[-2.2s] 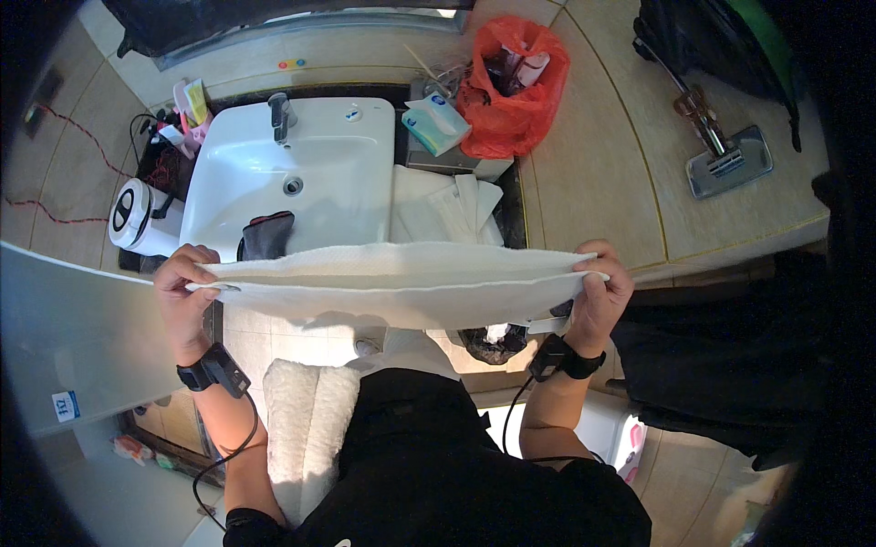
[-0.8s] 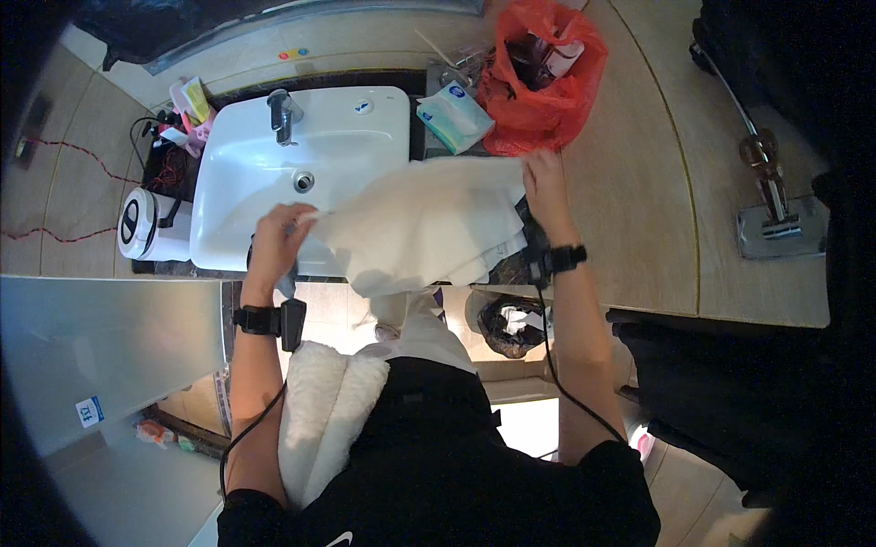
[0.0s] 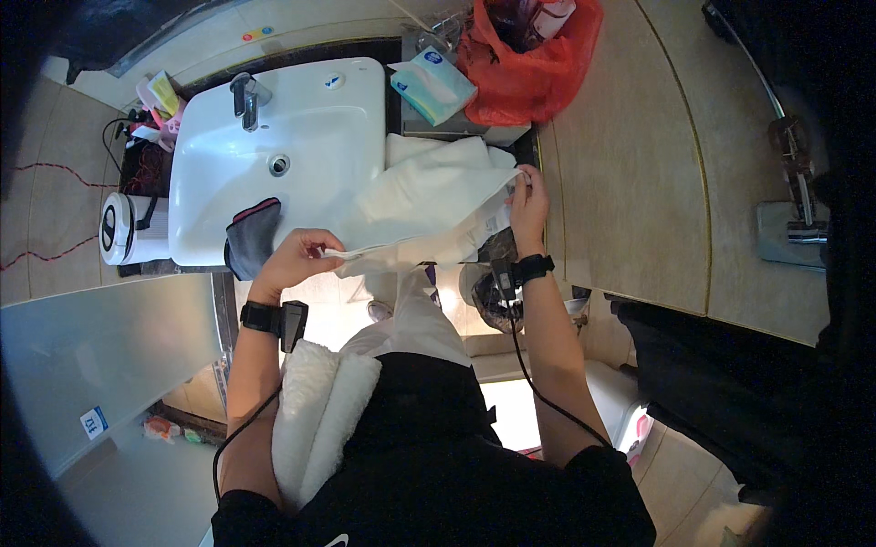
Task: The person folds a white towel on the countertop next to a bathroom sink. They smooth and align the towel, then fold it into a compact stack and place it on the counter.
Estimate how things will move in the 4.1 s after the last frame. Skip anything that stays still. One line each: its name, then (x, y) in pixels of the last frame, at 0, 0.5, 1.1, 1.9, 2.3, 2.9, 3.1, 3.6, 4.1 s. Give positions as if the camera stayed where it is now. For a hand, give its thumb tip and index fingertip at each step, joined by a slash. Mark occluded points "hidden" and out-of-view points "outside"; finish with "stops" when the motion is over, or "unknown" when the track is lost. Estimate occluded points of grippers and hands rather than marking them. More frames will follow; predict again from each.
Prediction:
white hand towel: (427, 208) (422, 212) (415, 213) (399, 221) (400, 221) (400, 222) (401, 222) (392, 224) (400, 174)
left hand: (341, 266)/(342, 260) (333, 247)/(338, 240) (329, 239)/(324, 227) (319, 274)/(322, 284) (329, 275)/(328, 280) (318, 270)/(317, 276) (319, 272)/(319, 276) (254, 219)/(265, 218) (256, 193)/(267, 195)
right hand: (521, 176)/(518, 170) (509, 215)/(512, 206) (501, 196)/(503, 191) (503, 223)/(505, 228) (492, 217)/(496, 214) (494, 229)/(496, 229) (488, 221)/(490, 223) (534, 209)/(529, 213) (545, 187)/(546, 199)

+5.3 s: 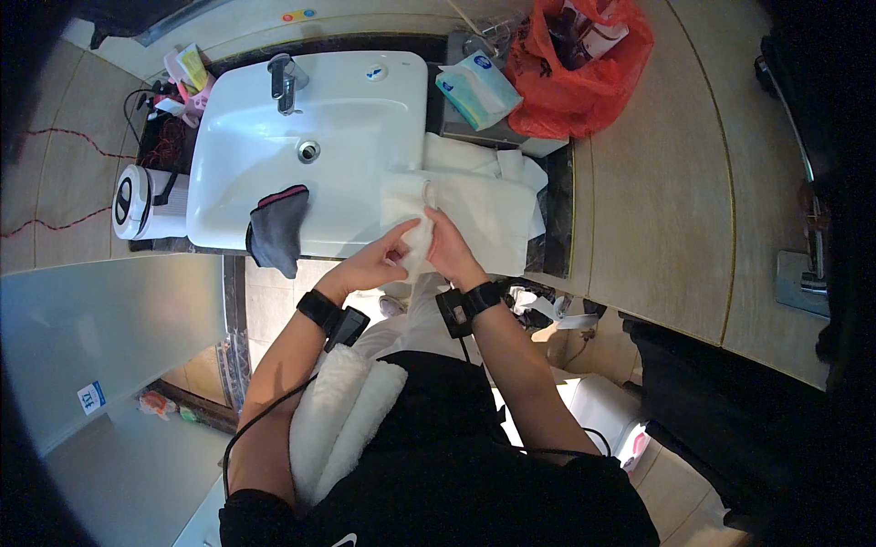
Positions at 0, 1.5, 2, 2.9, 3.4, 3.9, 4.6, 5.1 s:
white hand towel: (454, 219) (438, 224) (443, 225) (439, 224) (437, 223) (419, 202) (438, 243) (420, 262)
left hand: (399, 273)/(413, 224) (407, 232)/(397, 227) (406, 231)/(398, 225) (408, 230)/(398, 225) (404, 219)/(399, 221) (412, 220)/(415, 207) (406, 280)/(418, 213) (396, 289)/(408, 235)
right hand: (430, 205)/(410, 203) (476, 232)/(479, 225) (478, 267)/(499, 239) (484, 251)/(489, 246) (472, 234)/(486, 224) (417, 262)/(430, 228) (437, 274)/(459, 220) (452, 235)/(448, 221)

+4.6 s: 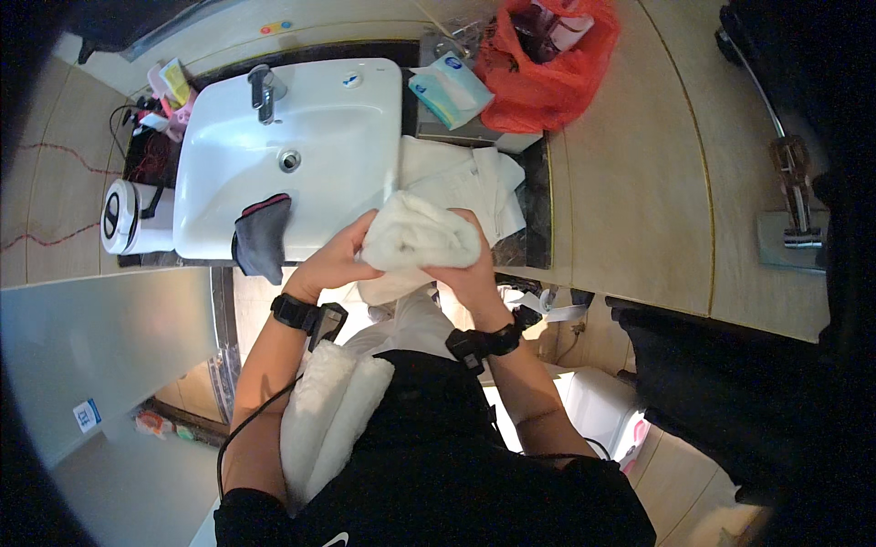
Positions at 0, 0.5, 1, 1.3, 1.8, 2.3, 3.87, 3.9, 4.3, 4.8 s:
white hand towel: (418, 239) (401, 260) (342, 219) (338, 227) (339, 227) (340, 230) (345, 224) stops
white hand towel: (479, 189) (479, 189) (479, 189) (478, 192) (470, 188) (461, 189) (435, 200) (435, 200) (450, 212) (451, 210)
left hand: (388, 277)/(397, 212) (379, 287)/(389, 235) (327, 240)/(328, 220) (325, 250)/(324, 229) (325, 252)/(325, 231) (327, 253)/(324, 232) (334, 247)/(331, 225) stops
right hand: (417, 268)/(437, 215) (432, 232)/(428, 220) (488, 216)/(496, 215) (481, 203)/(500, 189) (483, 194)/(505, 174) (496, 175)/(500, 157) (441, 238)/(449, 222) (447, 232)/(457, 217) (477, 219)/(490, 204) (467, 231)/(469, 206)

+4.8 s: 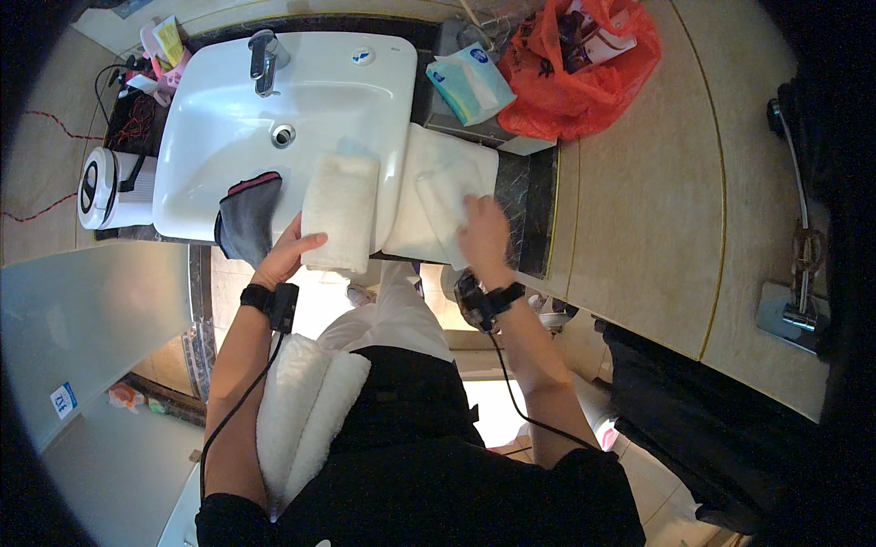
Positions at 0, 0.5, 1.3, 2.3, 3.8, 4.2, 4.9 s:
white hand towel: (452, 208) (462, 188) (447, 215) (443, 216) (444, 215) (424, 214) (422, 201)
right hand: (464, 230)/(470, 204) (468, 224)/(485, 192) (505, 236)/(517, 220) (469, 225)/(476, 208) (495, 224)/(509, 218) (462, 228)/(471, 217) (402, 247)/(404, 223)

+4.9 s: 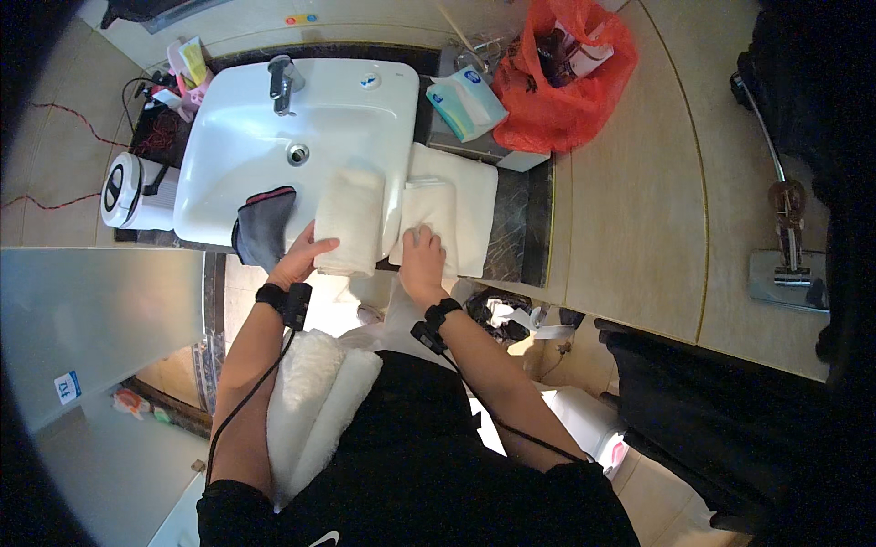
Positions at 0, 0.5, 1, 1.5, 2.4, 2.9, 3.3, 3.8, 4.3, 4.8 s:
white hand towel: (349, 222) (344, 218) (347, 224) (376, 210) (462, 219) (460, 239) (440, 222) (380, 216) (420, 229) (492, 223)
white hand towel: (428, 216) (441, 213) (385, 222) (429, 215) (460, 286) (442, 314) (427, 305) (380, 209) (426, 216) (498, 208)
large fluffy white bath towel: (319, 408) (325, 406) (331, 412) (331, 408) (332, 411) (331, 412) (328, 413) (322, 408) (327, 407) (330, 391)
left hand: (336, 240)/(336, 216) (338, 237)/(332, 209) (378, 240)/(369, 202) (389, 242)/(372, 200) (410, 314)/(425, 198) (418, 287)/(431, 194) (410, 282)/(413, 189) (345, 205)/(358, 191) (401, 220)/(384, 208) (409, 216)/(403, 201)
right hand: (409, 258)/(410, 235) (442, 248)/(447, 218) (440, 262)/(424, 230) (454, 244)/(436, 231) (428, 284)/(464, 234) (449, 262)/(465, 232) (436, 260)/(469, 217) (413, 261)/(427, 217) (442, 259)/(426, 243) (501, 261)/(496, 247)

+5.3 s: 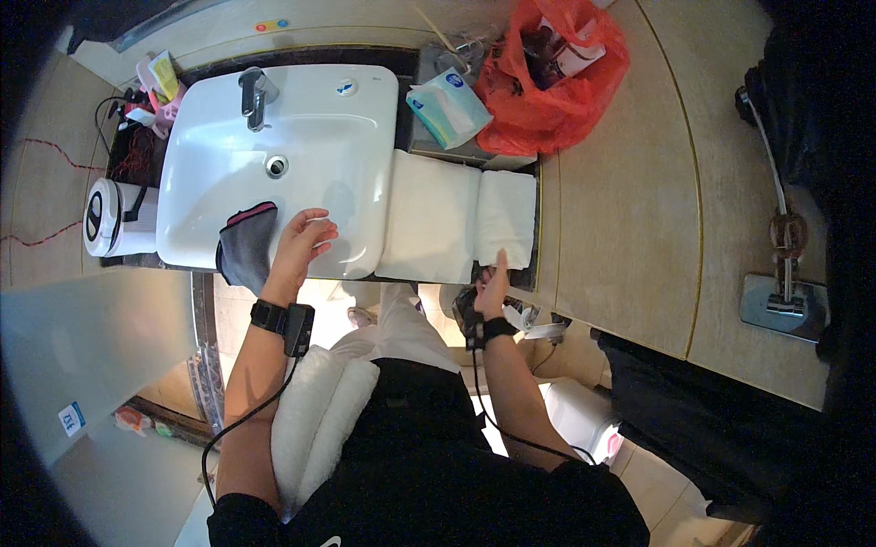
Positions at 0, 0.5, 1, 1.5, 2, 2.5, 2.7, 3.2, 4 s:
large fluffy white bath towel: (320, 421) (316, 434) (315, 448) (306, 447) (304, 460) (352, 475) (349, 487) (238, 493) (287, 452)
left hand: (324, 221)/(327, 214) (316, 242)/(320, 234) (281, 265)/(285, 257) (220, 251)/(223, 237) (304, 496)/(283, 468) (347, 494)/(324, 473) (342, 510)/(319, 490) outside/(270, 546) (350, 538)/(324, 531)
right hand: (494, 256)/(489, 259) (391, 279)/(408, 244) (409, 263)/(413, 237) (319, 423)/(292, 388) (323, 433)/(292, 407) (342, 439)/(339, 420) (336, 446)/(327, 438) (223, 397)/(203, 373) (315, 297)/(272, 257)

